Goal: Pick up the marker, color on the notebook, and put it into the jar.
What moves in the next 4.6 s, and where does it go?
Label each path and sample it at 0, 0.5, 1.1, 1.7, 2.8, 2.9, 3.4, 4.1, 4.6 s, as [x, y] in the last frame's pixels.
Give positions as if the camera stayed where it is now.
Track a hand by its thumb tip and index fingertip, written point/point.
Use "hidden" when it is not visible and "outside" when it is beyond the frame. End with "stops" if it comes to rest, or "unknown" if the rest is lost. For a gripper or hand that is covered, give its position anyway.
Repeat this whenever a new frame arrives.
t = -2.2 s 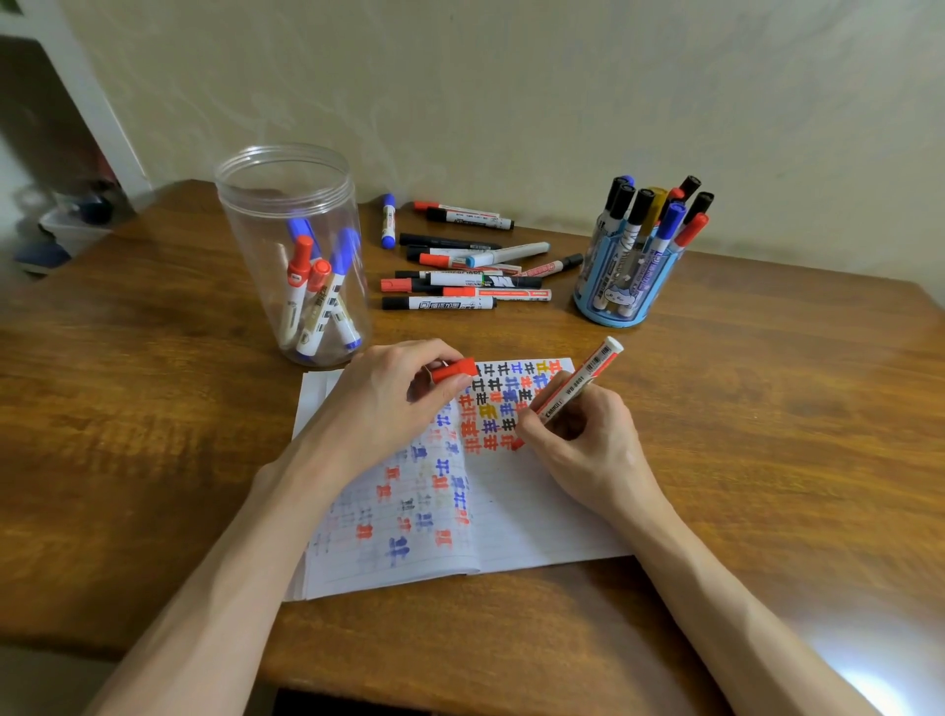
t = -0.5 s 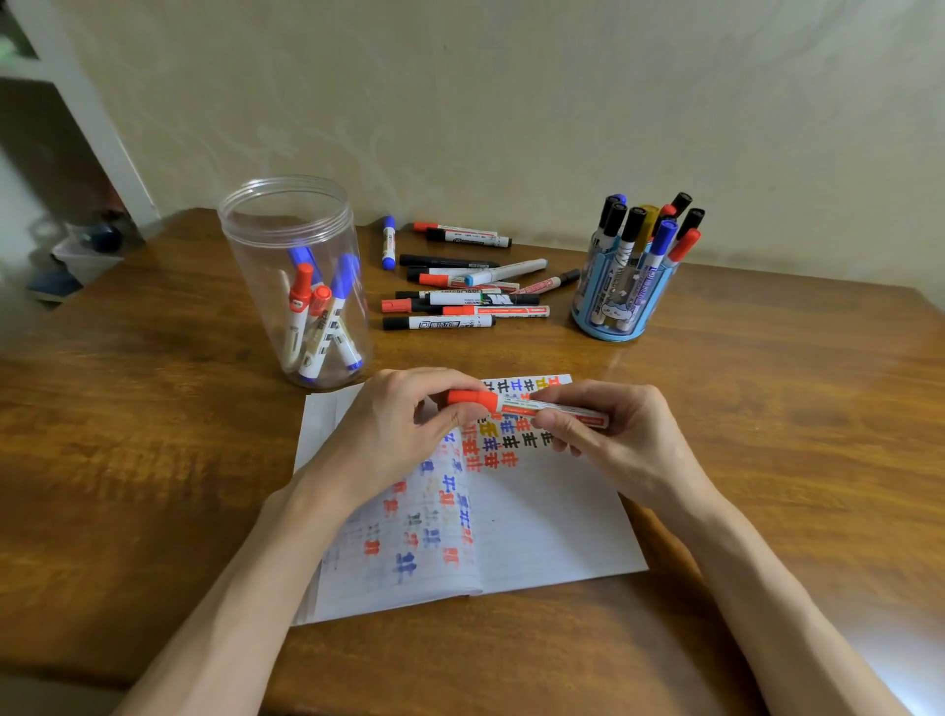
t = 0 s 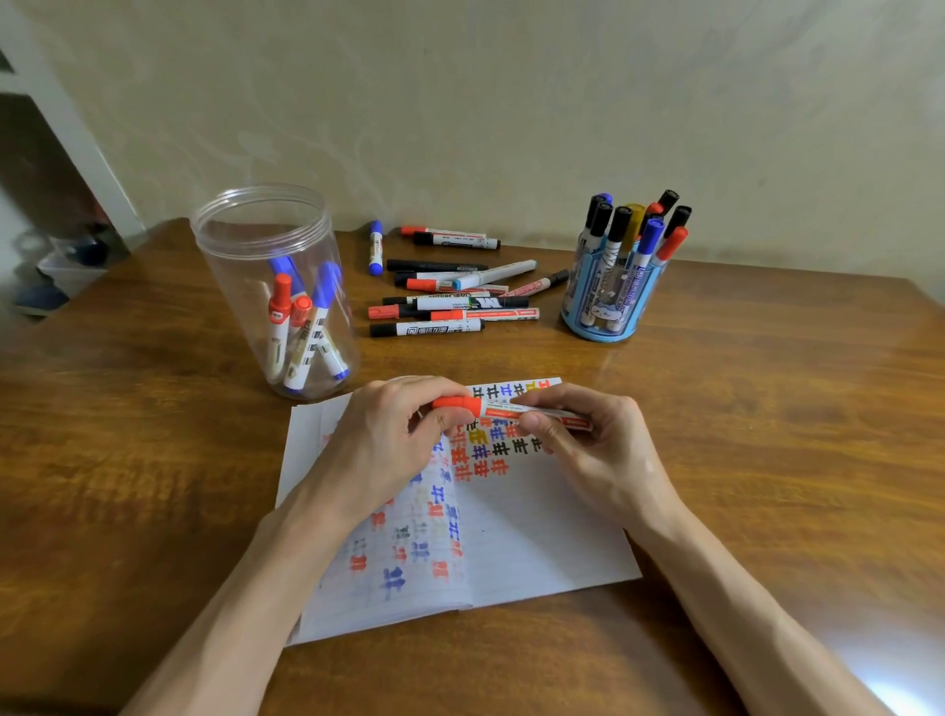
white marker with red cap: [511, 412] [476, 389] [207, 111] hidden [278, 306] stops
white marker with black cap: [427, 328] [427, 328] [427, 328] [427, 328] [446, 338] [457, 327] [535, 350] [591, 336] [583, 400]
left hand: [465, 410]/[474, 389] [463, 386]/[465, 369] [148, 26]/outside [235, 203]/[228, 185] [433, 342]/[435, 307] [447, 333]/[448, 303] [491, 379]/[493, 366] [472, 381]/[481, 364] [481, 387]/[480, 368]
right hand: [526, 416]/[522, 407] [499, 411]/[495, 397] [437, 395]/[430, 340] [462, 386]/[452, 337] [515, 370]/[507, 347] [512, 367]/[508, 356] [529, 332]/[523, 368] [560, 328]/[556, 359] [524, 418]/[530, 423]

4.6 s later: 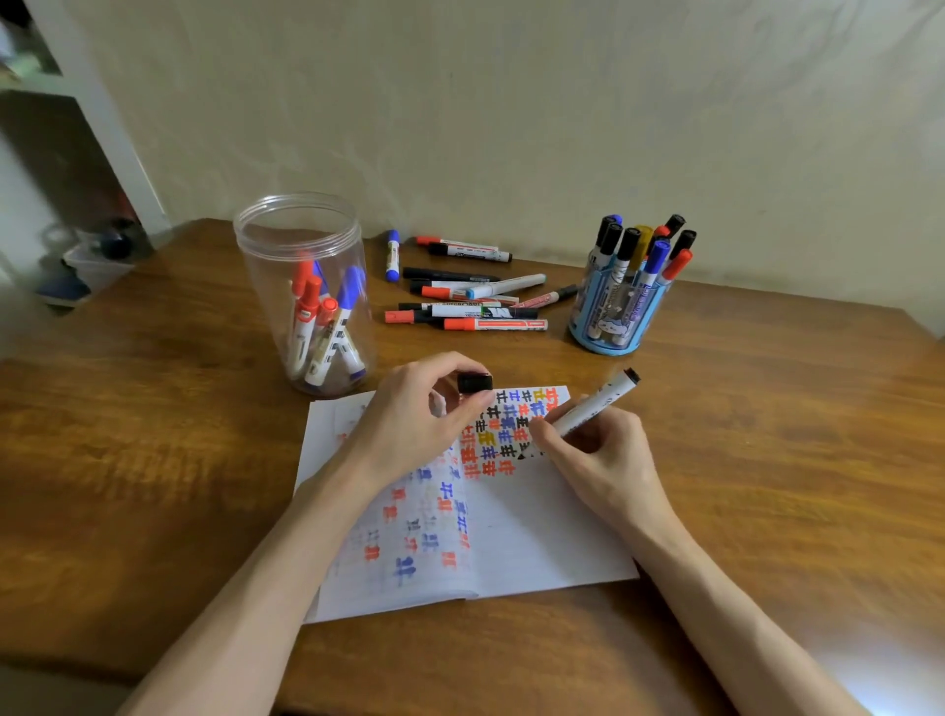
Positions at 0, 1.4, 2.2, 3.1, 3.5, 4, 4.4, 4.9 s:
white marker with black cap: [589, 407] [591, 410] [584, 414] [610, 393] [570, 409] [543, 413] [511, 401] [227, 480]
left hand: [493, 391]/[492, 373] [485, 390]/[487, 372] [484, 392]/[486, 374] [503, 418]/[501, 391] [507, 427]/[509, 401] [492, 413]/[499, 391] [494, 395]/[493, 382] [218, 431]/[223, 412]
right hand: [532, 422]/[537, 427] [535, 427]/[544, 439] [530, 434]/[540, 444] [559, 396]/[568, 398] [544, 409]/[543, 406] [558, 414]/[552, 414] [543, 419]/[538, 415] [374, 479]/[329, 445]

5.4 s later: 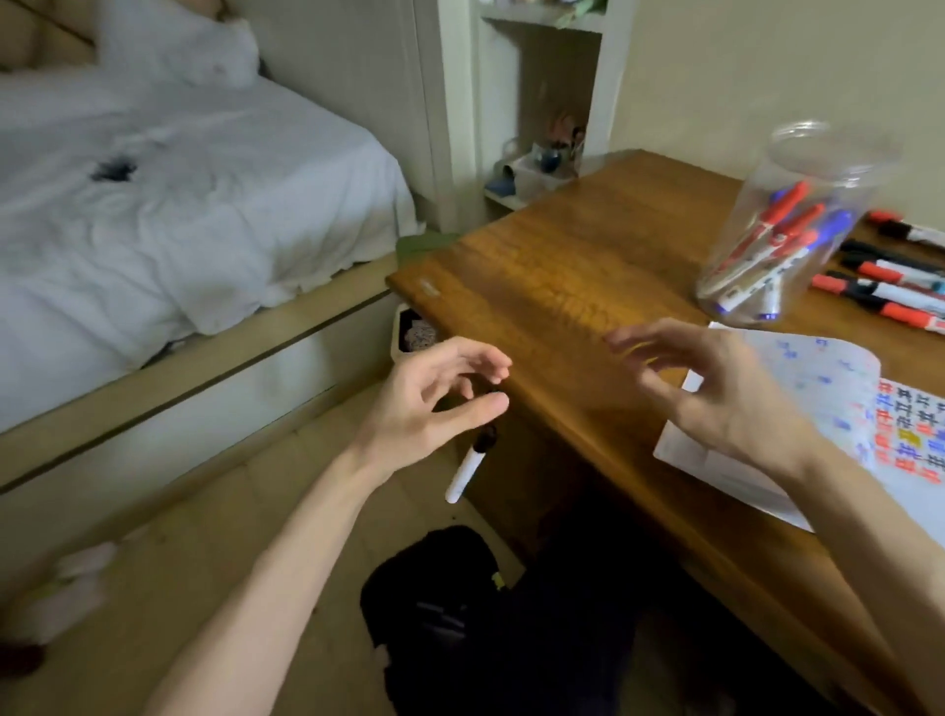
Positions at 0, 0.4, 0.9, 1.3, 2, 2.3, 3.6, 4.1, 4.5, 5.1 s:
black and white marker with black cap: [912, 298] [912, 298] [912, 298] [912, 298] outside outside outside outside outside outside
red-striped marker with red cap: [918, 319] [918, 319] [918, 319] [918, 319] outside outside stops
left hand: [499, 395]/[504, 369] [607, 335]/[616, 333] [903, 362]/[918, 361] [925, 315]/outside outside outside [938, 373]/outside outside outside outside
right hand: [639, 367]/[611, 343] [756, 366]/[725, 341] outside outside outside outside outside outside outside outside

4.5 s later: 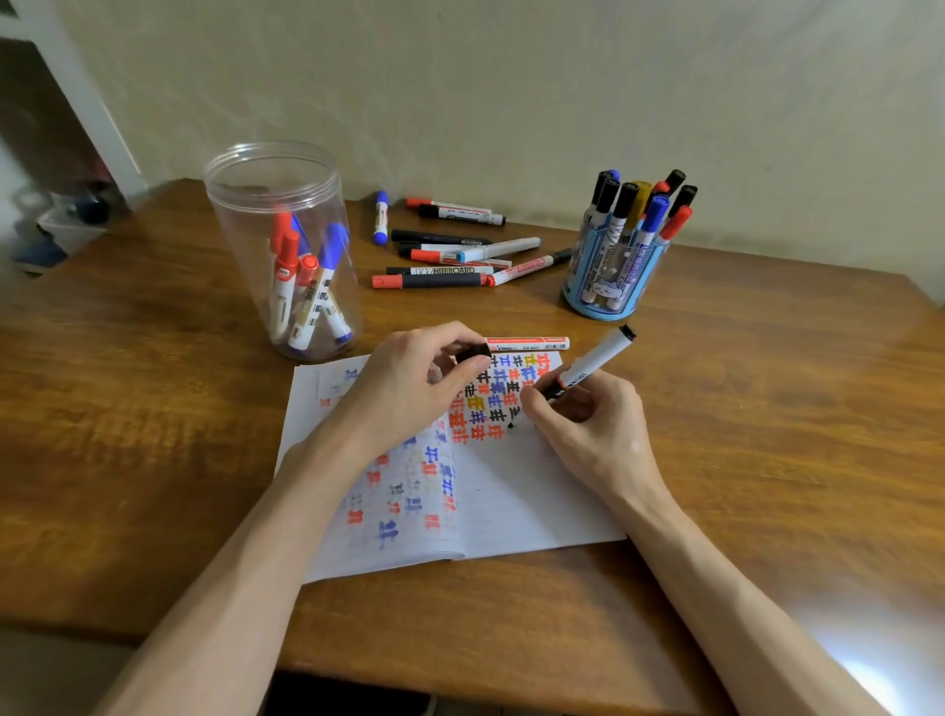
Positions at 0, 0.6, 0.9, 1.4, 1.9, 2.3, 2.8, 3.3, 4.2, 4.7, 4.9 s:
black and white marker with black cap: [585, 366] [586, 366] [592, 364] [593, 366] [588, 366] [615, 356] [565, 366] [552, 377] [266, 417] outside hidden
left hand: [486, 359]/[492, 340] [485, 358]/[491, 340] [486, 359]/[490, 340] [488, 358]/[491, 340] [492, 372]/[495, 334] [496, 391]/[501, 363] [497, 384]/[502, 359] [491, 380]/[500, 352] [229, 370]/[234, 336] outside outside
right hand: [525, 388]/[531, 396] [527, 393]/[533, 400] [532, 388]/[539, 396] [528, 386]/[536, 398] [529, 390]/[536, 399] [553, 362]/[555, 367] [562, 351]/[536, 359] [567, 378]/[566, 381] [355, 446]/[322, 415] [156, 513]/[94, 512] [171, 495]/[126, 491]

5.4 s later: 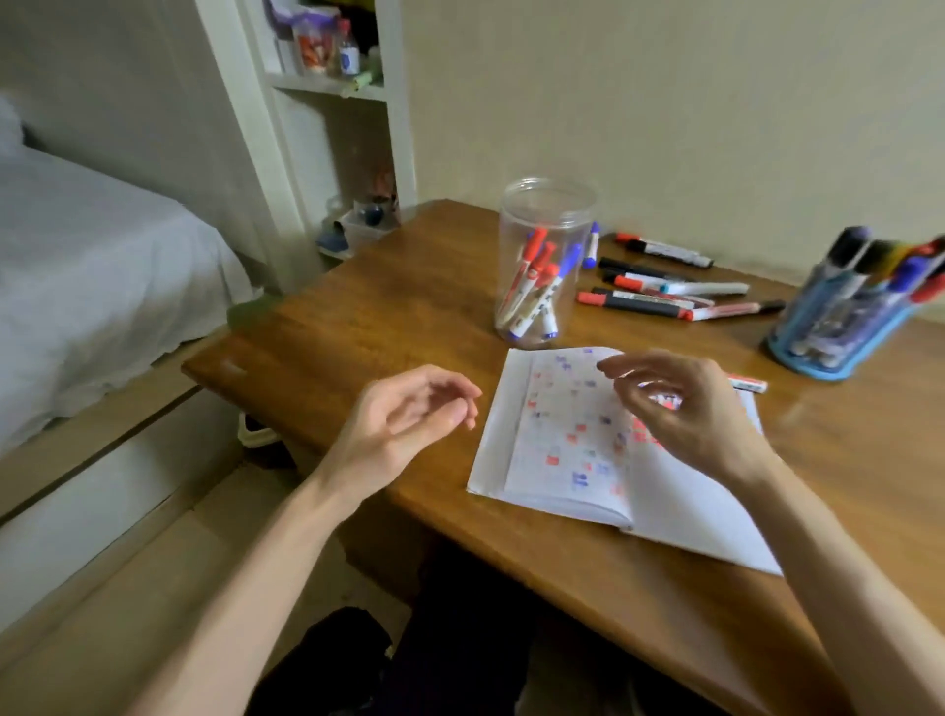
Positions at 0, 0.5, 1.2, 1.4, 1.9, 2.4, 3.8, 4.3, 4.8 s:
red-striped marker with red cap: [738, 382] [738, 382] [713, 363] [760, 380] [776, 380] [787, 382] [767, 418] stops
left hand: [459, 408]/[469, 401] [690, 369]/[698, 362] [675, 349]/[675, 336] [710, 381]/[713, 362] [710, 380]/[716, 386] [715, 382]/[686, 416] [684, 374]/[688, 367] stops
right hand: [618, 386]/[596, 370] [726, 408]/[716, 390] [726, 387]/[720, 384] [763, 358]/[736, 383] [757, 359]/[740, 382] [761, 368]/[745, 382] [718, 408]/[721, 411] [720, 411]/[729, 421] [721, 412]/[727, 420]

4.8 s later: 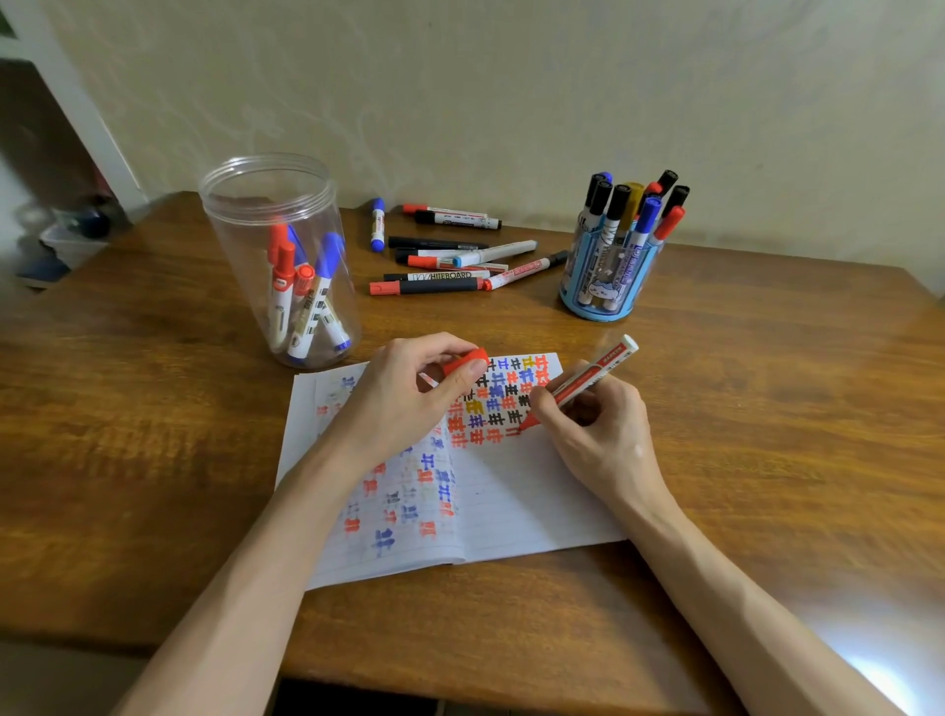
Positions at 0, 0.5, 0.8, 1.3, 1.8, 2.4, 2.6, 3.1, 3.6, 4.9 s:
red-striped marker with red cap: [580, 381] [575, 385] [573, 385] [579, 380] [599, 362] [556, 374] [548, 374] [535, 388] [527, 389] [269, 176]
left hand: [482, 362]/[487, 352] [483, 363]/[488, 353] [483, 363]/[488, 353] [485, 362]/[491, 346] [493, 387]/[497, 359] [495, 389]/[504, 364] [487, 377]/[498, 358] [486, 384]/[498, 370] [489, 382]/[500, 370] [264, 134]/[238, 93]
right hand: [531, 389]/[538, 398] [529, 392]/[531, 397] [527, 391]/[531, 397] [531, 388]/[536, 397] [557, 358]/[564, 360] [534, 378]/[532, 371] [560, 357]/[532, 363] [544, 399]/[535, 383] [535, 395]/[529, 388] [481, 339]/[472, 308]

